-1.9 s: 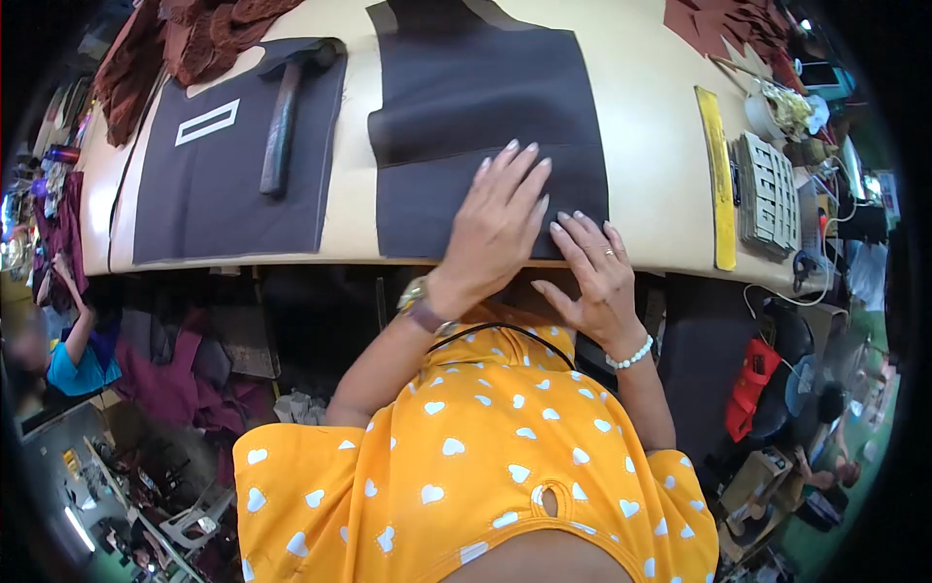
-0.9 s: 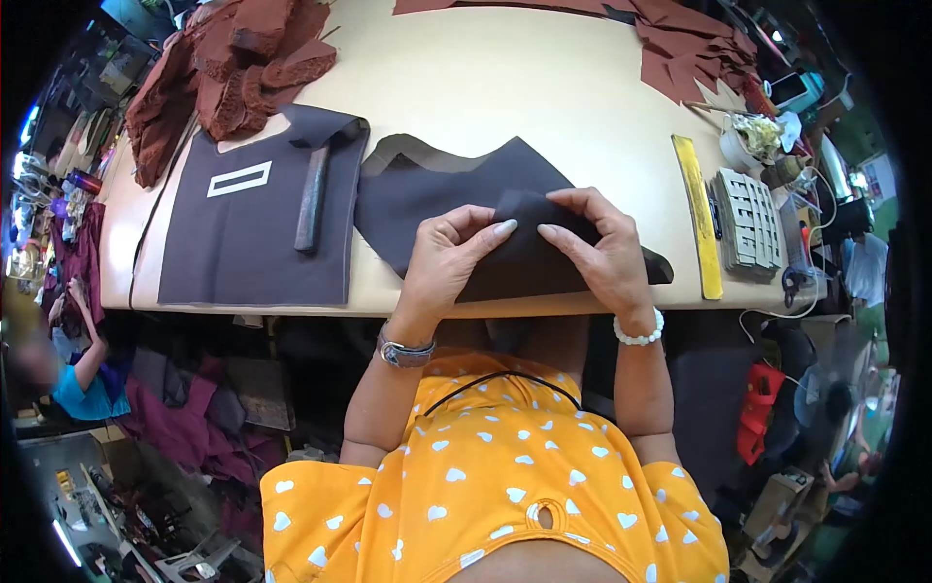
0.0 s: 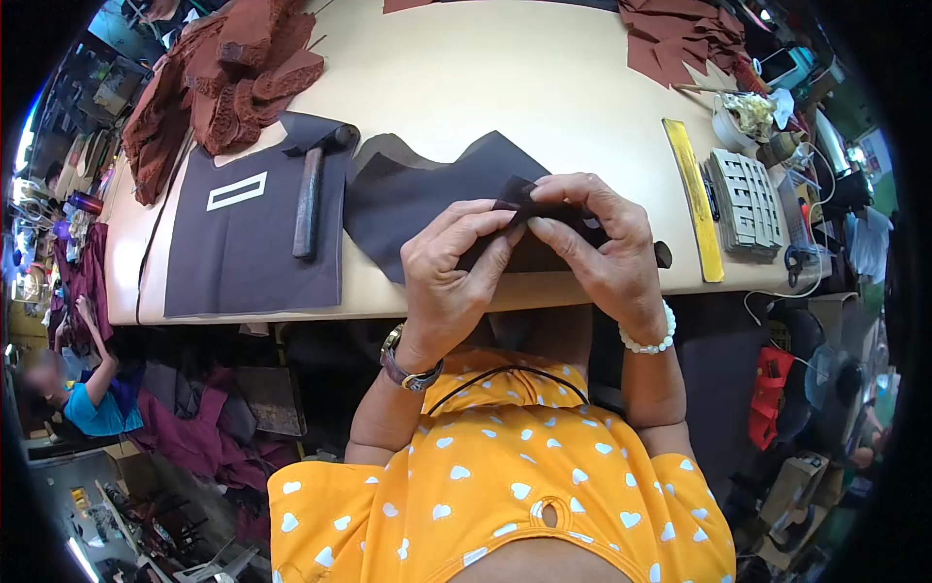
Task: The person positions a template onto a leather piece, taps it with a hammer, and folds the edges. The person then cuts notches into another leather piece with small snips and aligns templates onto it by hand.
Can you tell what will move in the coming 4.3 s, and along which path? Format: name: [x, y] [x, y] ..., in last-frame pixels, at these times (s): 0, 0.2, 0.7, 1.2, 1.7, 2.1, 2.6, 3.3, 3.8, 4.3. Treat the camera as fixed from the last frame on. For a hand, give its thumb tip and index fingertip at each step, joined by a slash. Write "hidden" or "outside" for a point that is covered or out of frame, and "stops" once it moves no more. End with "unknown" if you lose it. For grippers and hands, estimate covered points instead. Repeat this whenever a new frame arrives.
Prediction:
large dark brown leather piece: [473, 219] [472, 221] [471, 225] [493, 240] [505, 241] [515, 246] [511, 217] [511, 158] outside [486, 89]
left hand: [509, 234]/[512, 212] [510, 242]/[508, 217] [503, 243]/[504, 211] [500, 231]/[501, 204] [502, 240]/[505, 213] [444, 156]/[440, 148] [384, 92]/[386, 81] [371, 42]/[375, 38] unknown
right hand: [540, 220]/[543, 200] [540, 225]/[541, 217] [531, 221]/[532, 220] [528, 226]/[532, 224] [535, 229]/[540, 229] [576, 266]/[590, 262] [656, 305]/[661, 290] [688, 190]/[679, 165] unknown

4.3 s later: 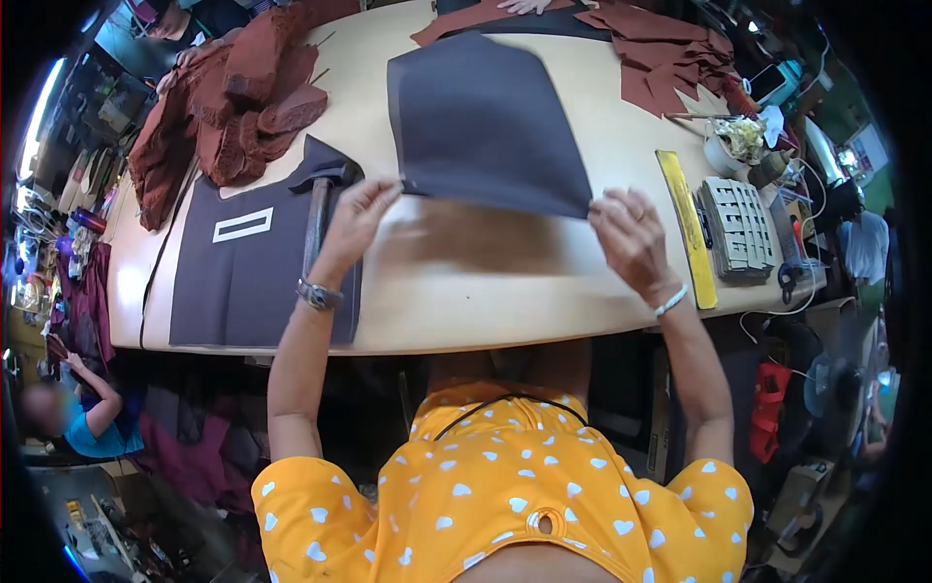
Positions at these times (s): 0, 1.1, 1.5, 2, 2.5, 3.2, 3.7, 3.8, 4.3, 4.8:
large dark brown leather piece: [488, 134] [497, 229] [499, 230] [496, 226] [493, 223] [495, 232] stops
small black thread snips: [703, 222] [703, 222] [703, 222] [703, 222] [703, 222] [703, 222] [703, 222] [703, 222] [703, 222] [672, 224]
left hand: [399, 192]/[407, 187] [508, 328]/[497, 287] [585, 363]/[583, 315] [587, 364]/[585, 318] [589, 361]/[587, 319] [524, 186]/[493, 142] [501, 132]/[466, 102] [507, 127]/[477, 97] [557, 150]/[556, 138] [552, 150]/[533, 131]
right hand: [601, 225]/[598, 218] [579, 344]/[579, 311] [602, 335]/[595, 297] [592, 223]/[575, 192] [564, 153]/[565, 118] [548, 171]/[562, 119] [549, 172]/[563, 120] [548, 172]/[564, 120] [671, 187]/[676, 183] [699, 203]/[701, 204]

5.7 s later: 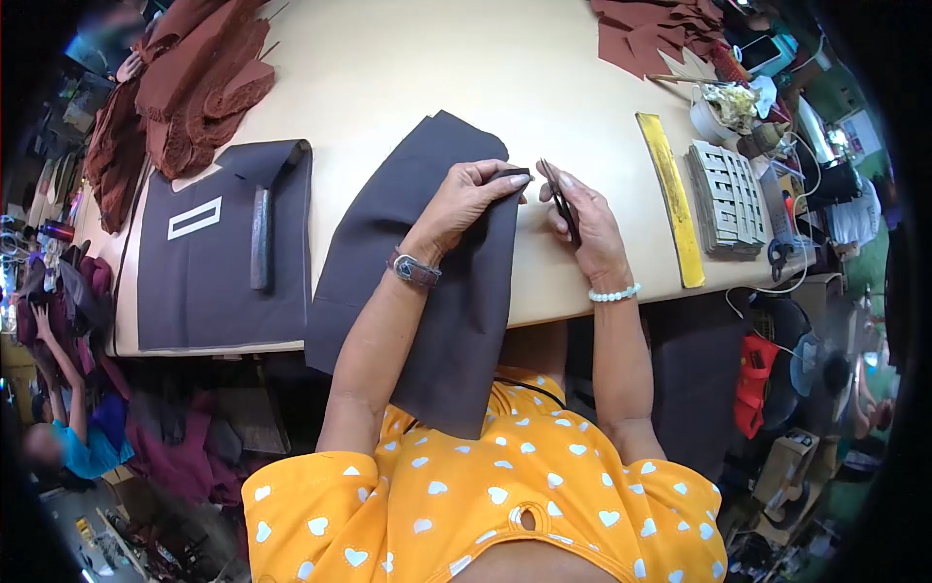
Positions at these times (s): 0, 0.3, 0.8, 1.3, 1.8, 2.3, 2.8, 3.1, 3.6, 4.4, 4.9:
large dark brown leather piece: [425, 277] [432, 276] [435, 272] [439, 271] [442, 272] [441, 277] [442, 279] [446, 279] [491, 260] [490, 259] [498, 275]
small black thread snips: [561, 204] [550, 208] [550, 208] [550, 205] [552, 198] [552, 203] [555, 199] [627, 178] [633, 188] stops
left hand: [520, 177]/[527, 180] [525, 181]/[533, 183] [526, 183]/[531, 185] [528, 181]/[534, 183] [528, 182]/[535, 183] [528, 181]/[535, 182] [529, 182]/[535, 184] [528, 174]/[533, 179] [425, 202]/[388, 181] [446, 257]/[420, 226] [319, 262]/[322, 237]
right hand: [560, 181]/[540, 166] [549, 188]/[544, 164] [550, 188]/[552, 162] [550, 189]/[556, 160] [555, 185]/[563, 157] [551, 191]/[565, 161] [556, 187]/[571, 159] [624, 169]/[650, 156] [579, 217]/[612, 173] [440, 232]/[444, 234] [633, 229]/[641, 198]

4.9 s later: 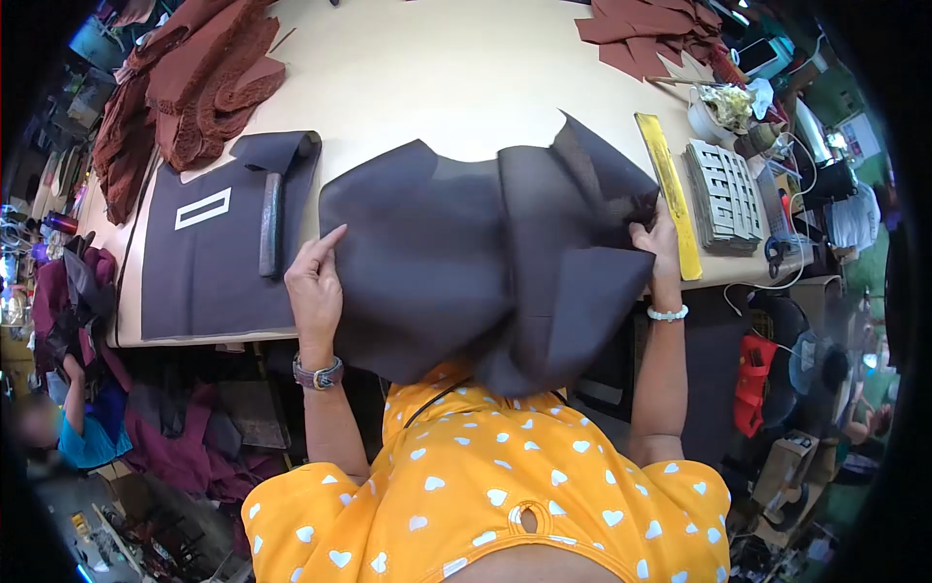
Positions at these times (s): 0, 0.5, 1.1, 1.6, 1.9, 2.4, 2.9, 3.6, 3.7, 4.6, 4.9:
large dark brown leather piece: [502, 262] [498, 251] [520, 246] [525, 235] [524, 248] hidden hidden [504, 260] [504, 263] [495, 259] [483, 265]
small black thread snips: [631, 183] [631, 183] [631, 183] [631, 183] [631, 183] [698, 139] hidden hidden hidden hidden [670, 178]
long yellow ruler strip: [673, 192] [673, 192] [673, 192] [673, 192] [673, 192] [673, 192] [666, 183] [504, 240] stops
left hand: [329, 248]/[332, 224] [348, 263]/[331, 237] unknown
right hand: [632, 222]/[640, 193] [667, 218]/[681, 187] [667, 290]/[685, 281] [644, 179]/[665, 168] [643, 182]/[655, 170] [674, 142]/[694, 117] [666, 166]/[681, 157] [633, 171]/[651, 160] [665, 207]/[689, 208] [657, 176]/[676, 161] [627, 189]/[655, 168]

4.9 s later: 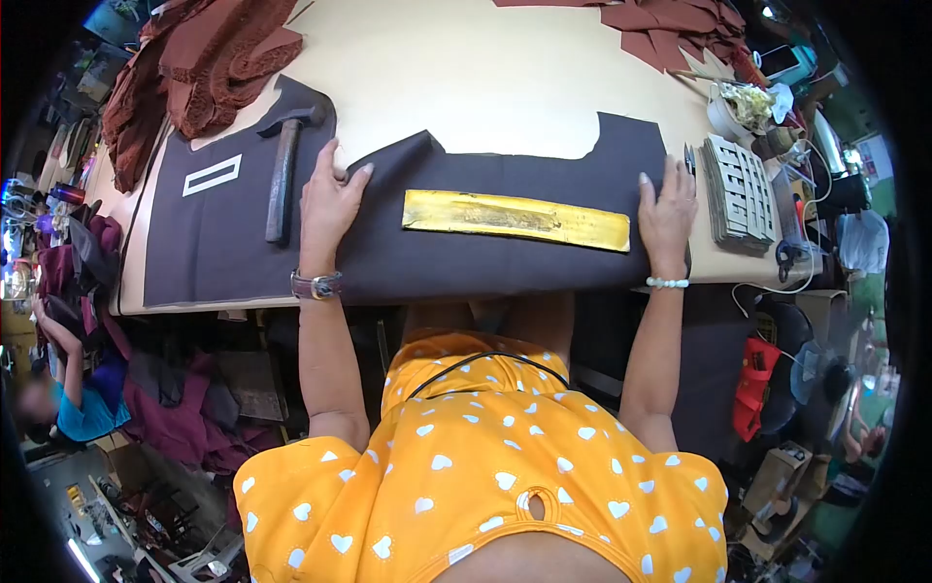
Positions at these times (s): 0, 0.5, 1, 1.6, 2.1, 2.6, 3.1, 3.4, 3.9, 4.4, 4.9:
long yellow ruler strip: [517, 217] [517, 217] [517, 217] [517, 222] [508, 185] [507, 181] [506, 182] [506, 181] [505, 181] [505, 181] [516, 180]
left hand: [369, 169]/[333, 146] [339, 148]/[343, 102] [420, 239]/[383, 201] [422, 253]/[405, 218] [416, 231]/[397, 198] [416, 229]/[399, 194] [416, 229]/[400, 194] [415, 229]/[403, 196] [416, 229]/[409, 201] [417, 229]/[413, 202] [434, 224]/[435, 191]
right hand: [644, 176]/[672, 158] [613, 193]/[627, 169] [641, 232]/[656, 208] [638, 240]/[647, 220] [637, 201]/[639, 182] [636, 200]/[641, 181] [631, 203]/[636, 182] [620, 205]/[621, 187] unknown

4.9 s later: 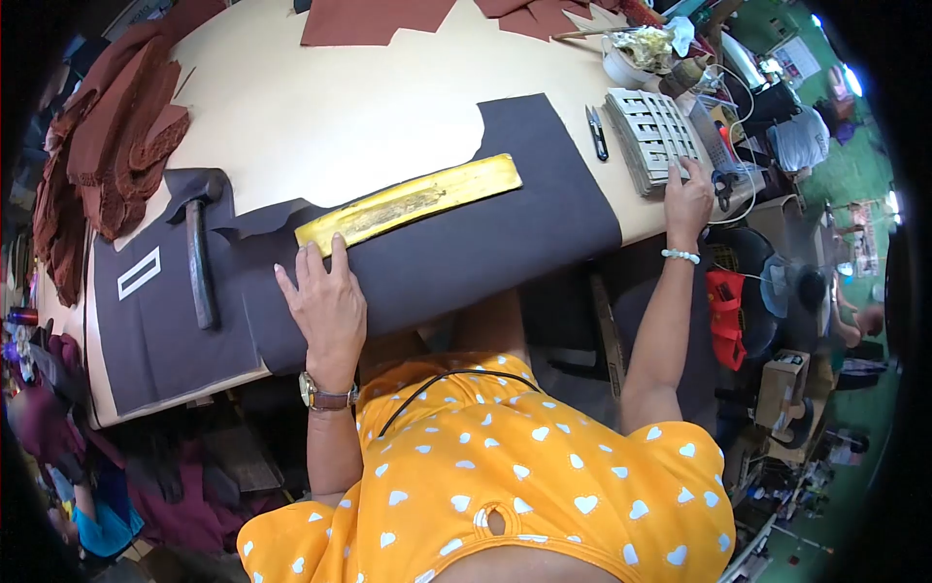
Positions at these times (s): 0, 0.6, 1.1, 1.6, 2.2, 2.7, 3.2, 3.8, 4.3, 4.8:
white rectangular slotted template: hidden [555, 129] [430, 239] [418, 239] stops
left hand: [342, 270]/[333, 237] [332, 244]/[332, 235] [332, 251]/[317, 216] [348, 264]/[317, 218] [350, 264]/[319, 218] [350, 263]/[319, 219] [358, 299]/[365, 264] [365, 307]/[363, 266] [377, 307]/[368, 268] [319, 306]/[295, 277]
right hand: [671, 163]/[679, 161] [624, 154]/[621, 127] [481, 213]/[491, 181] [474, 209]/[486, 179] [487, 215]/[505, 185] [484, 213]/[501, 188] [340, 326]/[354, 246] [426, 288]/[477, 198] [384, 328]/[418, 245] [481, 198]/[506, 153]

